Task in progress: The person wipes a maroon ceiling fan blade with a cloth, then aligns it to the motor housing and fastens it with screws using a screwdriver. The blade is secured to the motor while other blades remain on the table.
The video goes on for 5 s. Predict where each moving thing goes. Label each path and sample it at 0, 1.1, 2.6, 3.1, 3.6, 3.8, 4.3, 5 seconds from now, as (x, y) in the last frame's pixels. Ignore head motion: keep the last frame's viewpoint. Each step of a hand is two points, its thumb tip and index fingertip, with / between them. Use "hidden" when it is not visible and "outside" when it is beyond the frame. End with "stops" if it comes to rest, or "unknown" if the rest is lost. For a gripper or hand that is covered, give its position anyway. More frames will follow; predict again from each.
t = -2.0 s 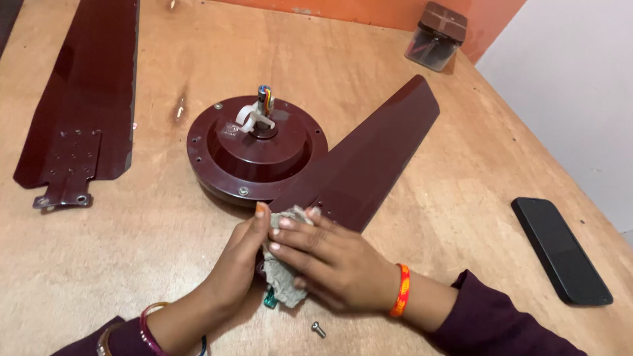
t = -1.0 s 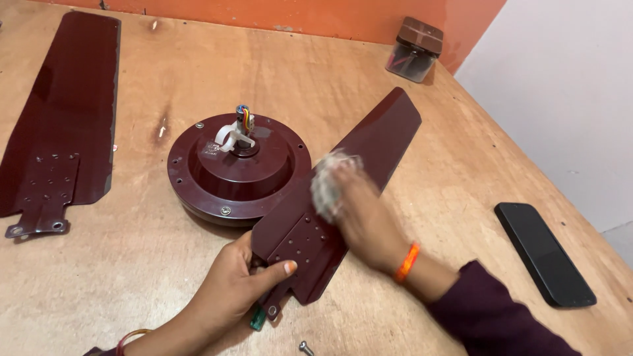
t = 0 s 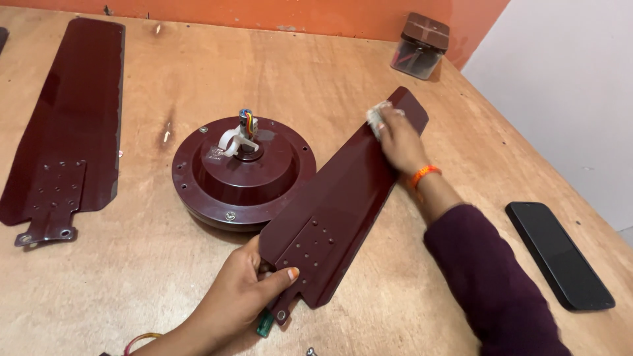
maroon fan blade: (342, 198) (344, 201) (342, 192) (343, 201) (360, 215) (371, 214) (391, 219) (368, 215)
grey wiping cloth: (380, 119) (327, 181) (278, 267) (362, 158) (346, 207) (359, 209) (398, 196) (401, 197)
left hand: (297, 271)/(304, 239) (297, 270)/(301, 247) (229, 231)/(284, 237) (298, 277)/(302, 236) (290, 300)/(309, 254) (298, 311)/(316, 266) (271, 248)/(307, 251) (251, 260)/(304, 244)
right hand: (379, 123)/(380, 105) (335, 196)/(328, 163) (276, 323)/(252, 268) (362, 163)/(359, 143) (337, 230)/(328, 184) (346, 228)/(348, 191) (409, 184)/(400, 183) (412, 200)/(397, 194)

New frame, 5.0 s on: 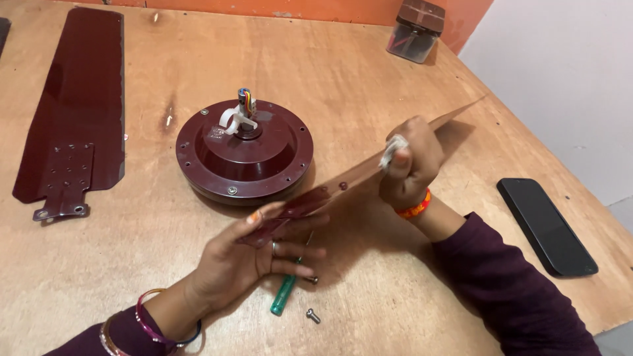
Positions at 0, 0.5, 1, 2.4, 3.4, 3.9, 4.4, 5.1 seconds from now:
maroon fan blade: (364, 170) (326, 164) (335, 167) (341, 167) (345, 168) stops
grey wiping cloth: (394, 152) (335, 201) (318, 164) (311, 184) (343, 158) (314, 223) (313, 195) (356, 142)
left hand: (258, 210)/(305, 202) (248, 217)/(277, 195) (281, 222)/(293, 199) (299, 254)/(303, 203) (268, 199)/(307, 199) (264, 204)/(301, 202) (279, 204)/(306, 198) (307, 236)/(306, 197)
right hand: (403, 152)/(390, 152) (327, 209)/(328, 187) (323, 167)/(318, 127) (331, 197)/(316, 187) (352, 163)/(341, 145) (321, 235)/(304, 221) (321, 198)/(313, 172) (361, 143)/(360, 120)

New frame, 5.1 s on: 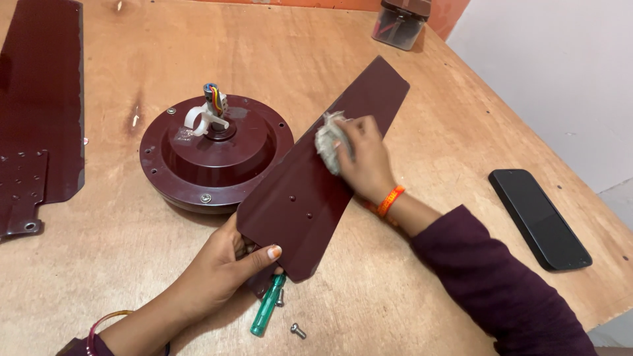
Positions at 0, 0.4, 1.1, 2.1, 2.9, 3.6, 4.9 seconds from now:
grey wiping cloth: (332, 142) (288, 190) (279, 222) (332, 143) (331, 145) (324, 143) (305, 164)
left hand: (278, 251)/(279, 206) (280, 257)/(278, 209) (278, 257)/(278, 208) (268, 258)/(274, 205) stops
right hand: (338, 144)/(336, 119) (301, 189)/(288, 165) (292, 223)/(269, 199) (334, 132)/(334, 115) (329, 135)/(330, 115) (324, 137)/(319, 116) (305, 158)/(295, 135)

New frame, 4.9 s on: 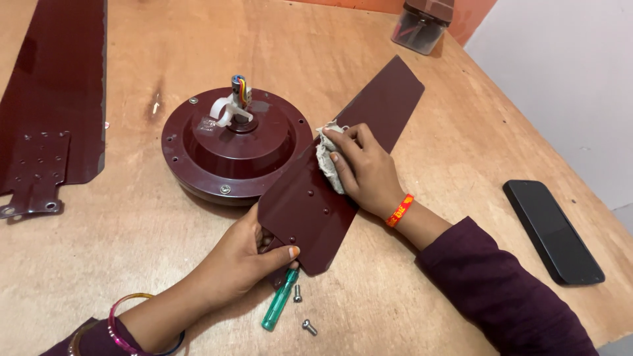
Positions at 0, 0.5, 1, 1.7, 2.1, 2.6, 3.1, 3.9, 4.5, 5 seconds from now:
grey wiping cloth: (331, 158) (299, 196) (342, 149) (345, 154) (308, 180) (381, 128) (294, 215) (297, 214) (339, 160) (299, 255)
left hand: (297, 251)/(300, 200) (294, 252)/(297, 198) (293, 256)/(296, 200) (294, 260)/(294, 197) (289, 256)/(293, 196) (284, 254)/(291, 199) (286, 254)/(291, 203) (282, 257)/(290, 198) (284, 245)/(293, 198) (297, 290)/(298, 207)
right hand: (332, 152)/(324, 129) (305, 198)/(288, 172) (344, 145)/(339, 121) (345, 149)/(341, 122) (321, 181)/(298, 164) (386, 129)/(390, 104) (306, 220)/(276, 193) (305, 213)/(289, 174) (331, 153)/(333, 129) (301, 273)/(275, 250)

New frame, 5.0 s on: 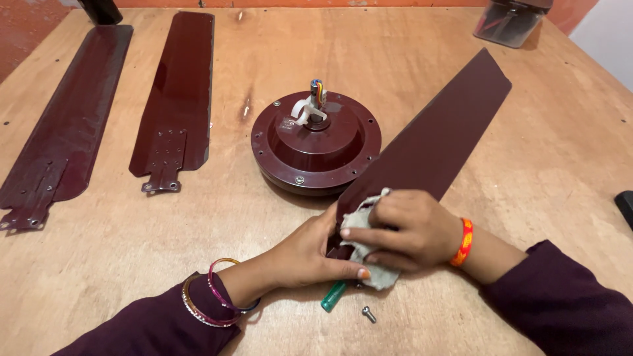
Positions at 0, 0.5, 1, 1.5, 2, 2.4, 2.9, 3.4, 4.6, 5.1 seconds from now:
maroon fan blade: (420, 164) (413, 164) (403, 149) (416, 150) (427, 152) (422, 146) (421, 133) (426, 138) (393, 144) (461, 109)
grey wiping cloth: (371, 242) (461, 132) (469, 133) (480, 134) (491, 137) (430, 152) (429, 143) (457, 135) (437, 176) (437, 176)
left hand: (367, 274)/(371, 199) (357, 250)/(357, 181) (345, 255)/(340, 161) (334, 204)/(335, 159) (327, 218)/(347, 179) (332, 204)/(345, 180) (335, 209)/(347, 184) (334, 210)/(348, 184) (348, 220)/(349, 198) (325, 205)/(327, 184)
right hand: (371, 260)/(349, 235) (470, 123)/(472, 114) (467, 140)/(443, 122) (481, 134)/(481, 107) (488, 129)/(495, 104) (432, 147)/(449, 113) (428, 137)/(449, 91) (457, 138)/(512, 87) (406, 155)/(392, 132) (469, 122)/(459, 108)

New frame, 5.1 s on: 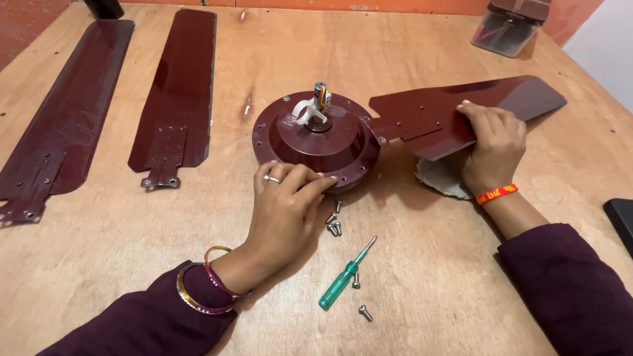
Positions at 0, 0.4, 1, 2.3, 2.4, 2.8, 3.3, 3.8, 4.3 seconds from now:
maroon fan blade: (465, 113) (471, 114) (478, 116) (484, 114) stops
left hand: (329, 203)/(332, 182) (358, 218)/(359, 191) (337, 214)/(349, 183) (351, 230)/(358, 199) (352, 230)/(358, 200) (351, 229)/(357, 202) (335, 228)/(337, 205) (339, 225)/(345, 196) (343, 223)/(343, 204)
right hand: (473, 126)/(464, 112) (471, 132)/(455, 118) (463, 129)/(452, 113) (433, 138)/(409, 118) (431, 139)/(408, 118) (431, 139)/(409, 117) (430, 140)/(410, 119) (428, 142)/(413, 123) (416, 166)/(413, 137)

